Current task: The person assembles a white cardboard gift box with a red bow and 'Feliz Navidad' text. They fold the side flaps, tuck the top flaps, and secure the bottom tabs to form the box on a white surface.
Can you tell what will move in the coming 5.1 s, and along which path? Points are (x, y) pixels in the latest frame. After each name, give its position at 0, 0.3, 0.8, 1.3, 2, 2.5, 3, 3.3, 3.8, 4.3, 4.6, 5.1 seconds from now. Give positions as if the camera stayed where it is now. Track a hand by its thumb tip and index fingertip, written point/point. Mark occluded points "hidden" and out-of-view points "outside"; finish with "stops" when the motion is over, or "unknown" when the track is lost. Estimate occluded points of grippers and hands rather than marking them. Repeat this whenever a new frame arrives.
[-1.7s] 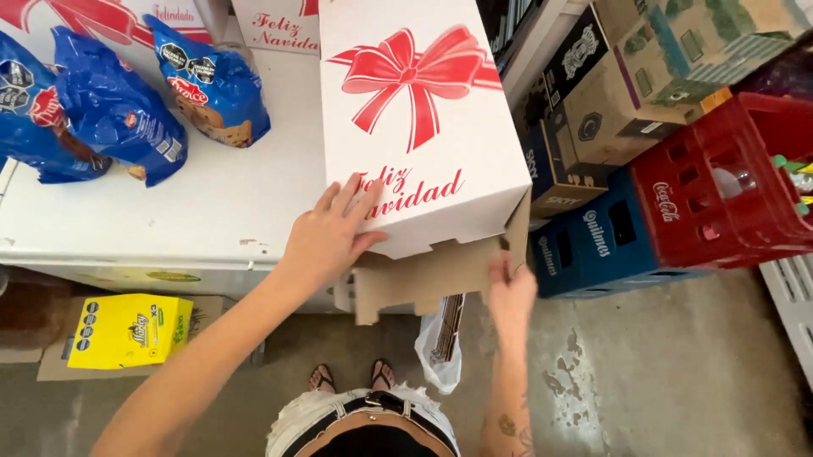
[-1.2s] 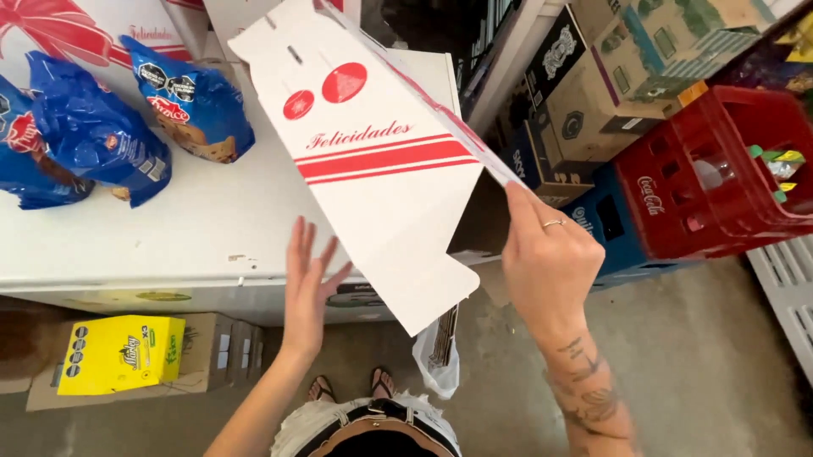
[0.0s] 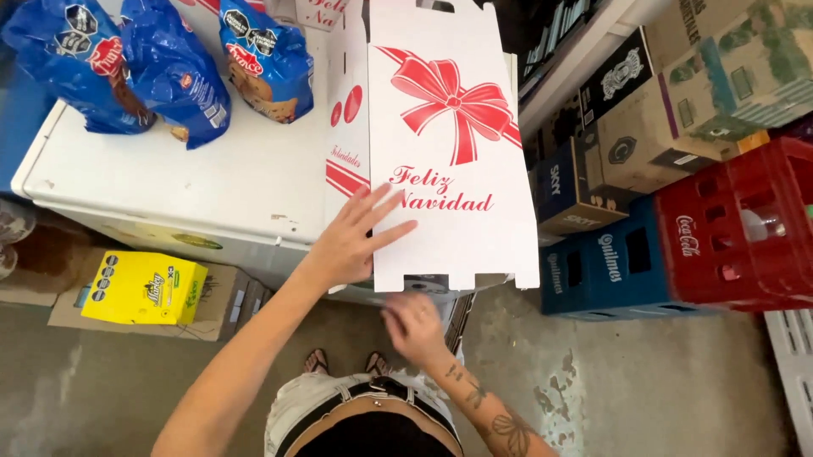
white gift box with red bow: (438, 137) (440, 135) (410, 125) (416, 137) (398, 129) (399, 123) (412, 138) (409, 130) stops
left hand: (382, 230)/(411, 219) (384, 219)/(413, 208) (334, 187)/(330, 181) (335, 203)/(340, 191) (313, 213)/(359, 233) (329, 249)/(379, 229) (369, 237)/(394, 197) (374, 229)/(392, 182) (380, 229)/(394, 179) (366, 237)/(402, 206) (367, 216)/(407, 215) (355, 216)/(406, 223)
right hand: (379, 320)/(377, 314) (410, 249)/(428, 250) (419, 245)/(424, 236) (425, 284)/(433, 257) (421, 287)/(411, 286) (433, 272)/(421, 267) (407, 268)/(408, 260) (397, 277)/(400, 262) (388, 327)/(392, 305) (431, 274)/(428, 283) (411, 268)/(428, 274) (409, 252)/(421, 251)

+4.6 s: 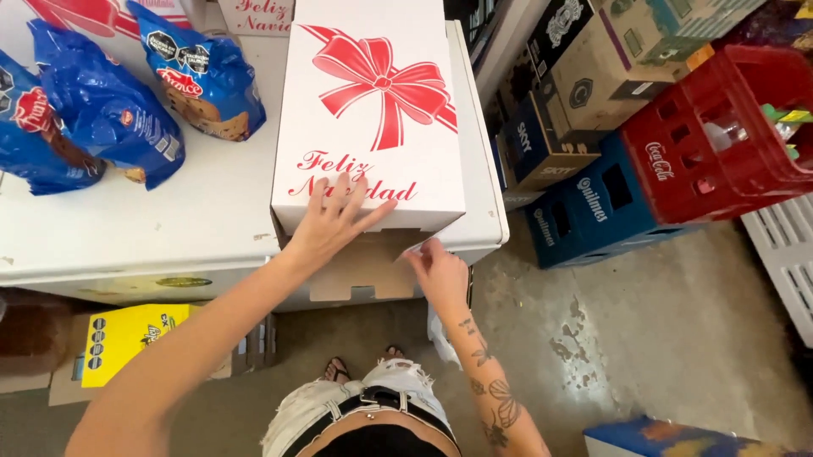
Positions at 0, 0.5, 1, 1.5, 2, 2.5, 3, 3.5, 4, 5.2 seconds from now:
left hand: (352, 212)/(392, 201) (340, 215)/(393, 210) (338, 229)/(386, 210) (338, 243)/(382, 211) (346, 241)/(378, 199) (330, 222)/(375, 197) (323, 221)/(368, 200) (331, 215)/(369, 196) (317, 212)/(367, 192) (324, 225)/(369, 192)
right hand: (408, 254)/(425, 256) (402, 239)/(414, 235) (403, 239)/(415, 244) (404, 232)/(421, 244) (313, 289)/(330, 274) (311, 258)/(307, 252) (331, 235)/(329, 244) (327, 229)/(325, 236) (331, 235)/(334, 227) (410, 230)/(408, 242)

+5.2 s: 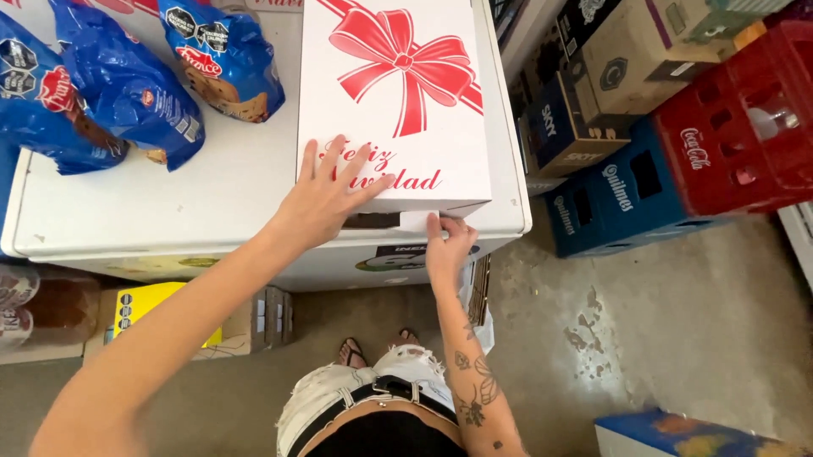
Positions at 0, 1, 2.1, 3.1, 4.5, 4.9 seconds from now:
left hand: (345, 212)/(392, 180) (392, 202)/(397, 168) (399, 201)/(397, 166) (400, 202)/(399, 167) (401, 200)/(417, 160) (397, 198)/(411, 162)
right hand: (432, 218)/(429, 230) (424, 220)/(432, 233) (413, 263)/(414, 259) (356, 264)/(363, 265) (436, 216)/(431, 226) (440, 210)/(435, 217)

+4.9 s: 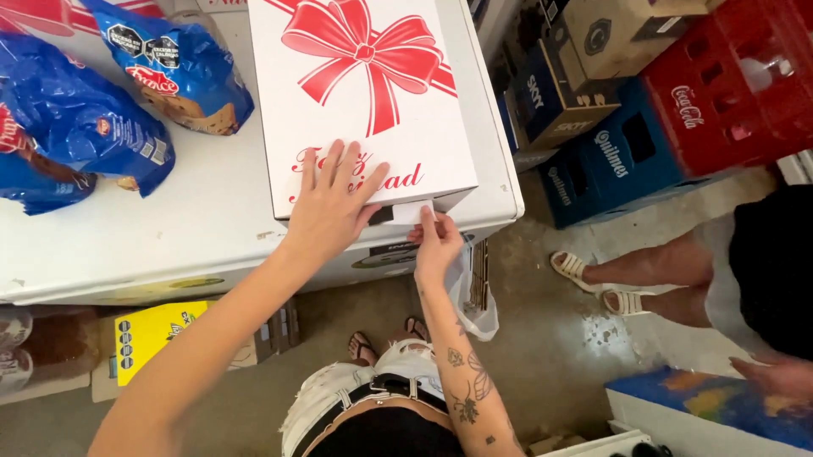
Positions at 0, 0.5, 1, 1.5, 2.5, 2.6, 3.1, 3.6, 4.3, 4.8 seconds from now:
left hand: (378, 204)/(388, 166) (387, 198)/(395, 163) (386, 198)/(392, 163) (382, 204)/(393, 172) (326, 222)/(335, 208) (337, 197)/(336, 173) (353, 167)/(344, 131) (352, 170)/(346, 130) (369, 192)/(356, 154) (408, 249)/(407, 233)
right hand: (426, 209)/(422, 215) (425, 199)/(422, 208) (428, 200)/(425, 198) (430, 196)/(429, 191) (363, 207)/(359, 215) (361, 206)/(357, 215) (356, 207)/(354, 206) (360, 206)/(372, 203) (385, 224)/(400, 216) (417, 203)/(422, 205)

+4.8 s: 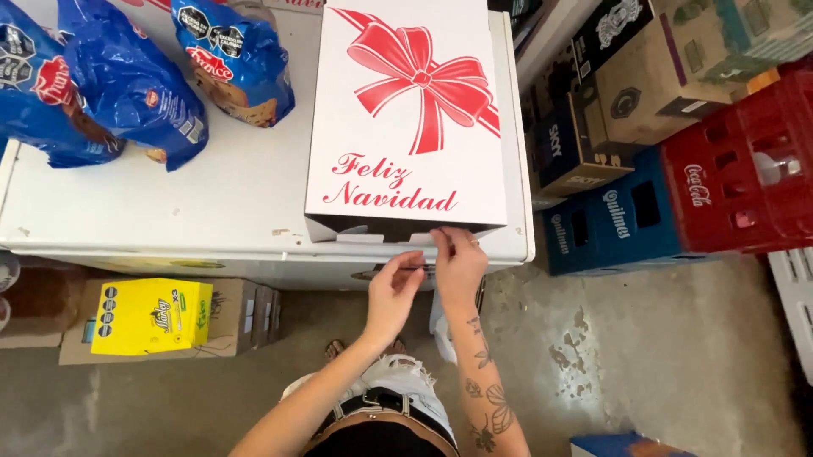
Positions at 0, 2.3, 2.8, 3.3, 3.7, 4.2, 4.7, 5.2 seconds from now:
white gift box with red bow: (409, 109) (374, 193) (368, 187) (417, 124) stops
left hand: (419, 271)/(420, 256) (313, 267)/(293, 247) (302, 273)/(281, 252) (360, 253)/(361, 239) (391, 235)/(400, 239) (395, 234)/(404, 238) (397, 239)/(399, 235) (392, 261)/(406, 245)

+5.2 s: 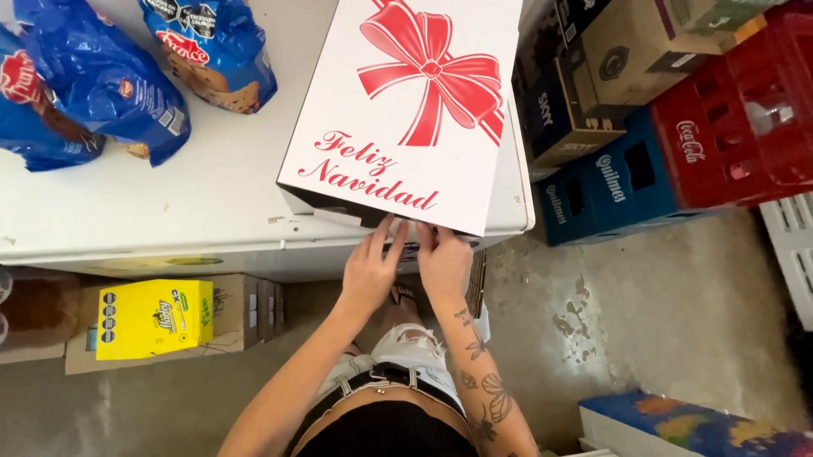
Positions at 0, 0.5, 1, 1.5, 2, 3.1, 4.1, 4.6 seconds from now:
white gift box with red bow: (409, 102) (408, 108) (402, 109) (401, 111) (412, 108) (423, 111) (403, 107) (403, 110)
left hand: (391, 246)/(404, 228) (399, 231)/(402, 216) (419, 233)/(426, 221) (422, 227)/(424, 219) (408, 239)/(409, 236) (422, 215)/(388, 190) (393, 211)/(380, 202) (359, 243)/(360, 223)
right hand: (426, 226)/(428, 228) (449, 222)/(467, 183) (441, 231)/(457, 186) (437, 231)/(455, 187) (441, 250)/(438, 235) (452, 242)/(447, 229) (432, 238)/(428, 241) (432, 237)/(426, 242)

